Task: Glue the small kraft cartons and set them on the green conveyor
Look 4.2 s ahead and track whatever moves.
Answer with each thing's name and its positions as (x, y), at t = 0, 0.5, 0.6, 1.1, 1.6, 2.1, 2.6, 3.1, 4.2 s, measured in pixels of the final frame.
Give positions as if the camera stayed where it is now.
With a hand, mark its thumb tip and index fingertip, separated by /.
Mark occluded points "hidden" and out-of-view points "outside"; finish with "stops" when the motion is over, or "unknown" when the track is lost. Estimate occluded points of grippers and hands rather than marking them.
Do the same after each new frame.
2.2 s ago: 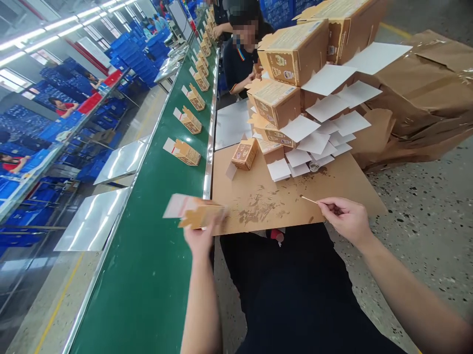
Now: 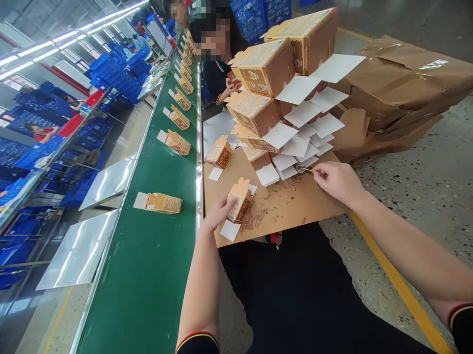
thin glue stick: (307, 169) (306, 169) (308, 175) (266, 223) (289, 210) (295, 209) (295, 203) (298, 206) (262, 213)
small kraft carton: (238, 201) (241, 210) (236, 209) (230, 201) (240, 212) (198, 222) (170, 173) stops
small kraft carton: (220, 152) (220, 152) (220, 152) (220, 152) (220, 152) (220, 152) (220, 152) (220, 152) (227, 197)
left hand: (237, 198)/(235, 198) (242, 210)/(240, 206) (235, 212)/(233, 208) (240, 205)/(231, 197) (261, 220)/(241, 206) (218, 221)/(202, 219) (171, 244)/(141, 253) (212, 155)/(207, 157) (245, 206)/(234, 199)
right hand: (316, 173)/(317, 179) (313, 173)/(312, 178) (316, 176)/(314, 179) (271, 224)/(269, 231) (298, 212)/(294, 218) (303, 210)/(301, 215) (304, 205)/(302, 210) (308, 208)/(306, 213) (267, 214)/(268, 222)

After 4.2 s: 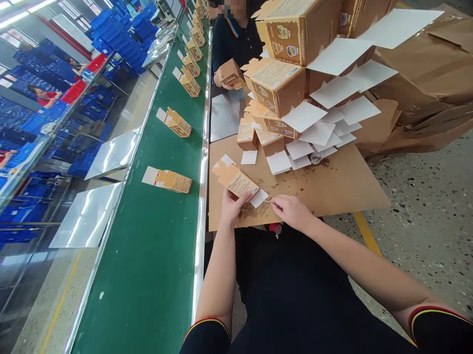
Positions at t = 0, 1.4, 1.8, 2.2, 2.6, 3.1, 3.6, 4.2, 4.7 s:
thin glue stick: (267, 202) (315, 191) (326, 176) (319, 159) (324, 160) (298, 198) (263, 213) (294, 209) (297, 207)
small kraft carton: (236, 181) hidden (171, 184) stops
small kraft carton: (230, 73) (230, 73) (230, 73) (222, 147) (229, 182) (225, 186) (236, 188) (243, 204) hidden
right hand: (272, 203)/(272, 211) (325, 195)/(323, 197) (334, 180)/(331, 183) (326, 164)/(325, 172) (332, 166)/(330, 170) (307, 201)/(303, 203) (267, 213)/(264, 220) (303, 210)/(299, 217) (304, 210)/(304, 213)

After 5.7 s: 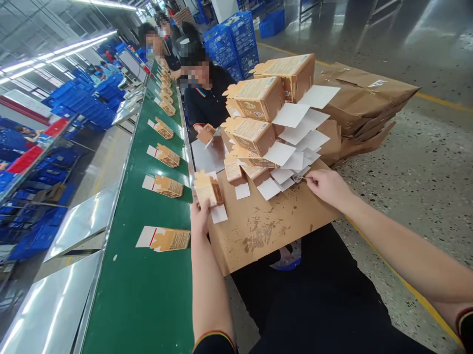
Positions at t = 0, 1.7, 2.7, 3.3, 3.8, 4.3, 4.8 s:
thin glue stick: (302, 177) (295, 228) (307, 185) (277, 219) (267, 226) (288, 236) (288, 231)
small kraft carton: (208, 190) (204, 248) (167, 226) stops
small kraft carton: (207, 135) (207, 135) (216, 179) (226, 221) (238, 216) (244, 220) (170, 272)
left hand: (209, 198)/(206, 199) (221, 247)/(205, 245) (217, 181)/(214, 182) (242, 226)/(231, 216) (257, 223)/(236, 215) (257, 228)/(239, 218) (190, 264)/(168, 271)
right hand: (307, 179)/(308, 186) (302, 228)/(302, 234) (315, 189)/(312, 194) (287, 218)/(283, 223) (276, 226)/(274, 233) (296, 235)/(296, 243) (295, 232)/(296, 238)

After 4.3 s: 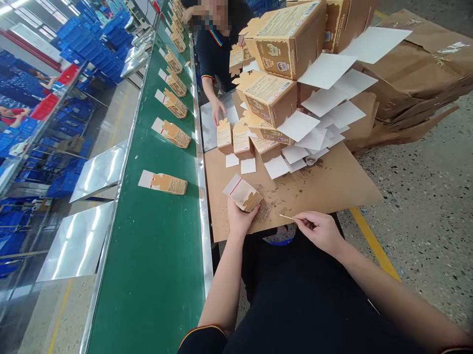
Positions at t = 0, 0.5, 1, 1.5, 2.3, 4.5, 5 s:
thin glue stick: (287, 217) (288, 213) (311, 200) (314, 183) (269, 207) (317, 203) (313, 164)
small kraft carton: (245, 195) (164, 232) (169, 135) stops
small kraft carton: (225, 136) (225, 136) (225, 136) (225, 136) (236, 189) (168, 189) (168, 189)
small kraft carton: hidden hidden hidden hidden hidden (219, 143) (237, 199)
left hand: (257, 205)/(240, 193) (190, 226)/(171, 229) (183, 228)/(158, 236) (229, 135)/(222, 138) (250, 199)/(234, 189) (219, 149)/(217, 151) (238, 205)/(230, 195)
right hand: (295, 218)/(294, 226) (295, 215)/(295, 221) (320, 203)/(319, 205) (321, 187)/(318, 192) (277, 209)/(273, 215) (328, 208)/(323, 210) (319, 168)/(318, 175)

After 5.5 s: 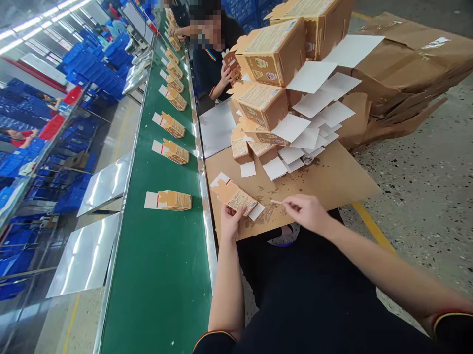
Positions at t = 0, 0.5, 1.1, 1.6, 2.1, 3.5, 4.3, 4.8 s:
thin glue stick: (278, 202) (277, 212) (290, 214) (295, 208) (310, 186) (294, 208) (285, 212) (327, 194)
small kraft carton: (241, 147) (241, 147) (241, 147) (241, 147) (240, 145) (248, 201) (172, 235) (174, 217)
small kraft carton: (236, 197) (241, 204) (208, 215) (162, 186) stops
left hand: (244, 205)/(235, 198) (257, 214)/(238, 203) (228, 217)/(207, 214) (178, 235)/(156, 249) (235, 148)/(235, 150) (263, 213)/(245, 199) (197, 229)/(177, 236) (184, 229)/(160, 240)
right hand: (285, 202)/(283, 208) (286, 213)/(283, 221) (298, 216)/(297, 222) (301, 209)/(300, 215) (319, 190)/(314, 193) (301, 211)/(299, 217) (292, 213)/(292, 218) (334, 198)/(334, 200)

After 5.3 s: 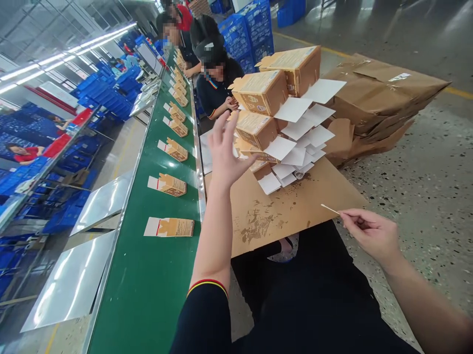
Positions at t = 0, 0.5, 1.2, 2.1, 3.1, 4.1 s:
thin glue stick: (330, 208) (336, 197) (306, 173) (276, 220) (295, 221) (324, 208)
small kraft carton: (255, 129) (221, 151) (245, 207) (241, 204) hidden (167, 241)
left hand: (251, 149)/(233, 124) (237, 176)/(223, 153) (243, 216)/(241, 213) (253, 213)/(239, 205) unknown
right hand: (338, 214)/(336, 216) (344, 202)/(340, 203) (310, 176)/(311, 182) (280, 222)/(278, 228) (303, 223)/(300, 228) (335, 212)/(331, 216)

